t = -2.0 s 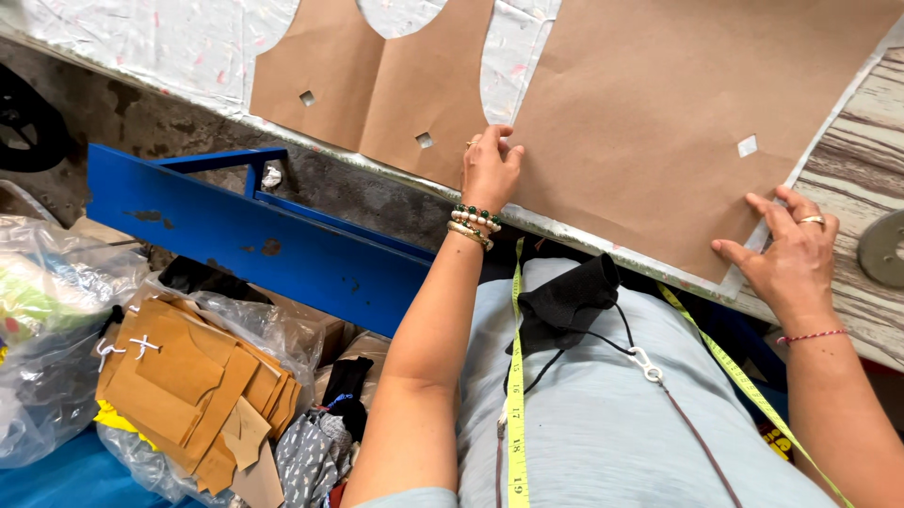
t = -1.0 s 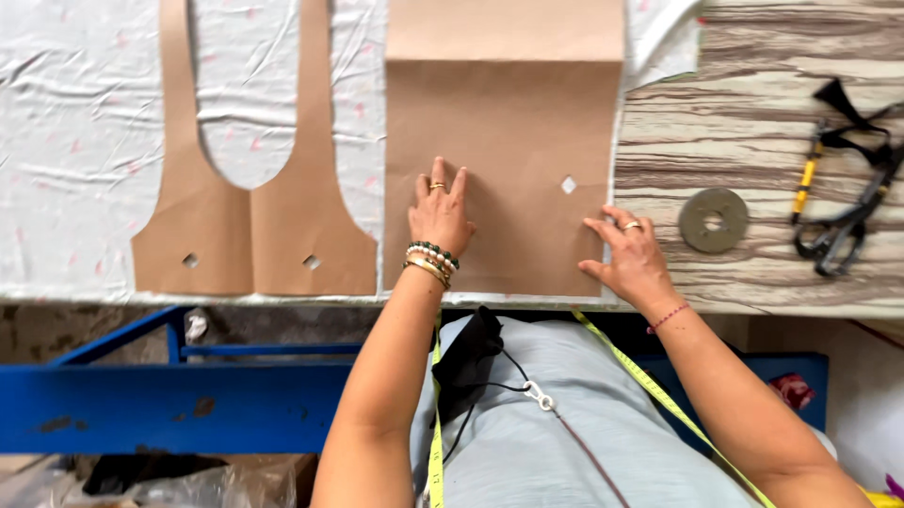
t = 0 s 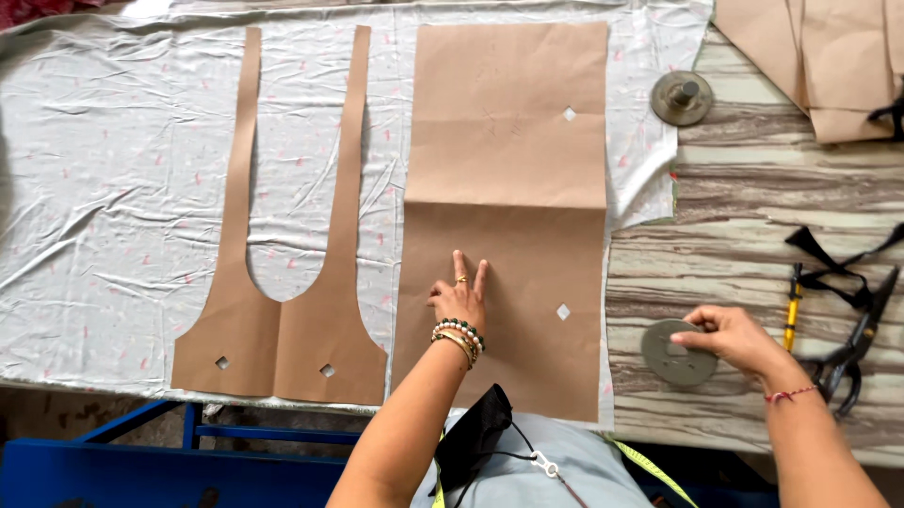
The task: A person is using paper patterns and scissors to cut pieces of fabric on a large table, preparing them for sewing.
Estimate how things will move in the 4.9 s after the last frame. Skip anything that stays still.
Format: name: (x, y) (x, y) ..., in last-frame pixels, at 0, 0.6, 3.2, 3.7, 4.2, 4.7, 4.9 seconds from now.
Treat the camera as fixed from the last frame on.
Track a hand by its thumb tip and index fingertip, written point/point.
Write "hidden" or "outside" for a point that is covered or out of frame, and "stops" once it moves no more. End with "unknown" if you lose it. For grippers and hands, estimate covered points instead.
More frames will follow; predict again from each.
flat metal disc weight with center hole: (678, 353) (529, 212) (536, 206) stops
round metal weight with knob: (681, 97) (681, 97) (542, 316) (528, 320) stops
brown paper pattern with two long straps: (278, 339) (278, 339) (274, 338) (290, 331) (295, 327) stops
left hand: (468, 298)/(482, 260) (463, 299)/(482, 264) (338, 359)/(321, 328) (237, 353)/(212, 331) (229, 362)/(181, 339) (208, 363)/(160, 351) (192, 372)/(151, 361)
right hand: (670, 338)/(685, 332) (542, 200)/(550, 196) (540, 312)/(550, 300) (445, 330)/(456, 317) (371, 357)/(391, 335) (363, 366)/(382, 340) (367, 364)/(390, 341)

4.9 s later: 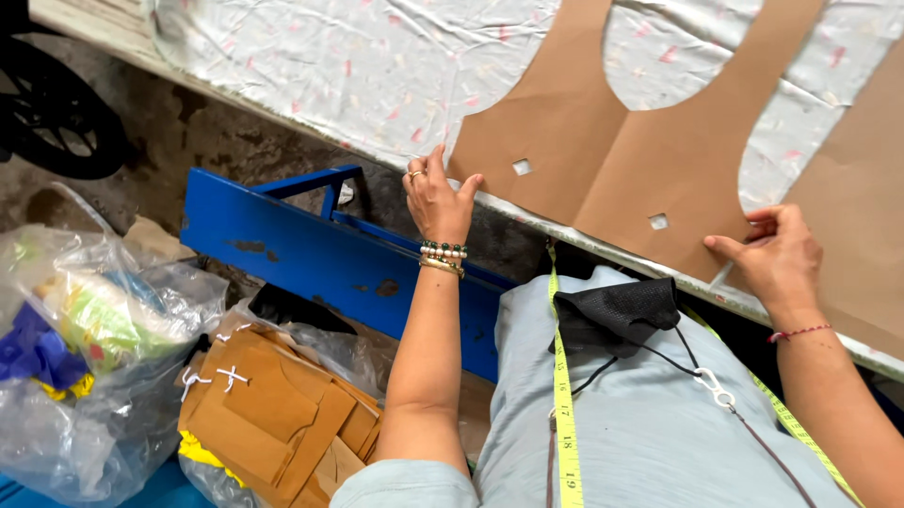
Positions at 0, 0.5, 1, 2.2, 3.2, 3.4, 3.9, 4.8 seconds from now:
round metal weight with knob: outside outside outside outside outside outside outside (799, 222)
brown paper pattern with two long straps: (607, 162) (606, 167) (614, 168) (612, 151) (627, 142) stops
left hand: (477, 175)/(438, 145) (540, 169)/(514, 134) (614, 203)/(600, 155) (620, 201)/(600, 152) (634, 211)/(604, 153) (632, 213)/(605, 159) (624, 207)/(610, 165) (643, 212)/(609, 169)
right hand: (707, 242)/(751, 223) (726, 239)/(747, 223) (728, 238)/(748, 221) (722, 236)/(752, 221) outside outside outside (802, 225)/(816, 196)

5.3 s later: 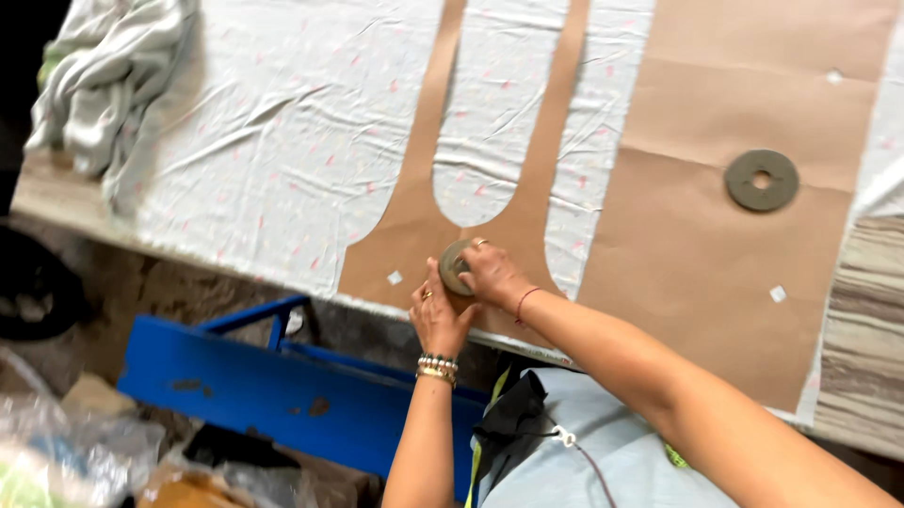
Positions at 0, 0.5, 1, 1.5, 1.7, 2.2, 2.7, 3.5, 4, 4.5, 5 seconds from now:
round metal weight with knob: (460, 267) (479, 265) stops
pale printed fabric with green reverse: (424, 120) (424, 120) (424, 120) (424, 120) (424, 120) (424, 120) (553, 108) (534, 114) (532, 132) (457, 140) (457, 140)
left hand: (480, 309)/(432, 261) (492, 295)/(460, 259) (629, 351)/(639, 308) (677, 376)/(672, 332) (683, 376)/(675, 333) (679, 376)/(664, 332) (668, 375)/(654, 330) (674, 374)/(662, 328) (677, 374)/(666, 331) stops
right hand: (462, 276)/(464, 259) (648, 305)/(659, 285) (822, 409)/(835, 400) outside outside outside outside outside outside outside outside

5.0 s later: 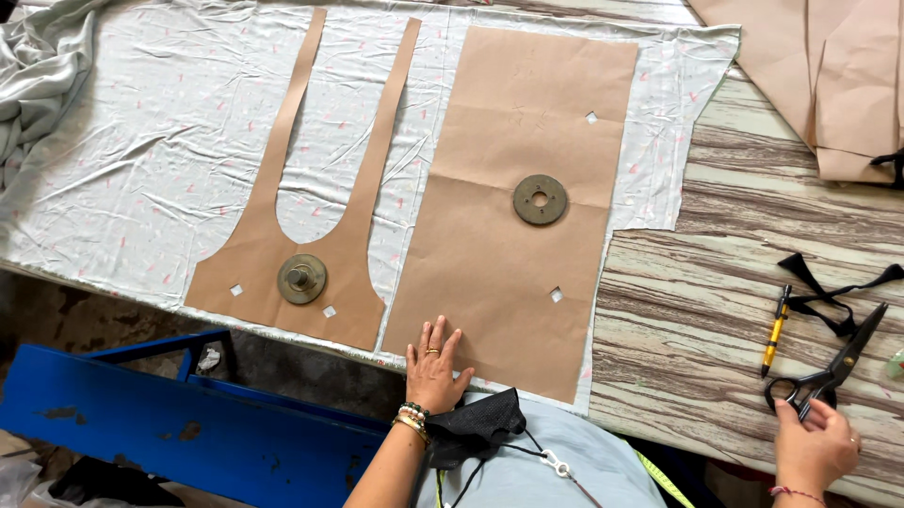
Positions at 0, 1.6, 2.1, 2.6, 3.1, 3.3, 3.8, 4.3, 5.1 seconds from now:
black tailor's scissors: (832, 374) hidden (713, 364) (676, 367) (675, 367) (673, 370) (660, 363) stops
left hand: (470, 371)/(459, 332) (472, 378)/(462, 337) (474, 366)/(466, 328) (477, 378)/(467, 343) (482, 382)/(474, 348) (484, 367)/(477, 336) (571, 277)/(577, 248) (675, 210)/(662, 194) (675, 203)/(674, 208)

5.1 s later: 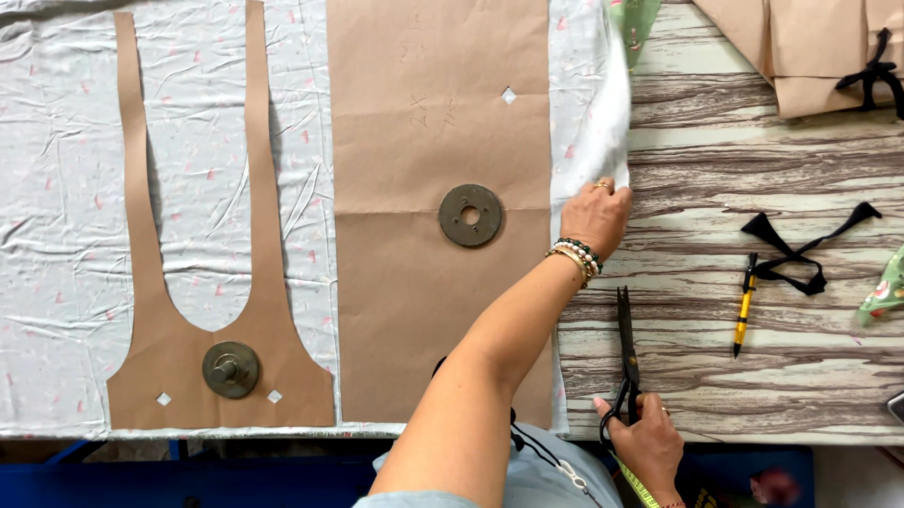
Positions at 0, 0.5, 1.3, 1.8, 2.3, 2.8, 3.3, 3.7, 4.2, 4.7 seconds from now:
black tailor's scissors: (629, 367) (633, 366) (584, 353) (605, 429) outside (560, 479) (558, 491) (559, 490) (559, 483) (560, 473)
left hand: (617, 200)/(617, 203) (616, 225)/(629, 222) (512, 250)/(501, 215) (516, 364)/(513, 324) (516, 415)/(522, 370) (515, 417)/(521, 372) unknown
right hand: (597, 406)/(638, 411) (601, 404)/(640, 410) (566, 390)/(583, 390) (594, 473)/(605, 471) outside outside outside outside outside outside

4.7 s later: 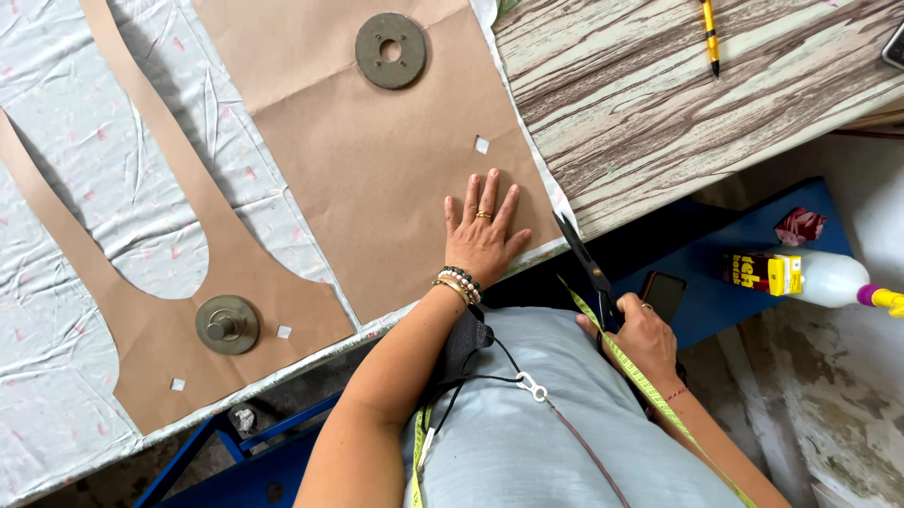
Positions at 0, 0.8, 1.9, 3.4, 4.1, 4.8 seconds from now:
black tailor's scissors: (593, 271) (588, 248) (569, 225) (553, 196) (542, 177) (536, 157)
right hand: (583, 321)/(619, 320) (607, 309)/(612, 287) (557, 277)/(596, 274) (538, 243)/(579, 242) (525, 221)/(567, 219) (521, 192)/(558, 194)

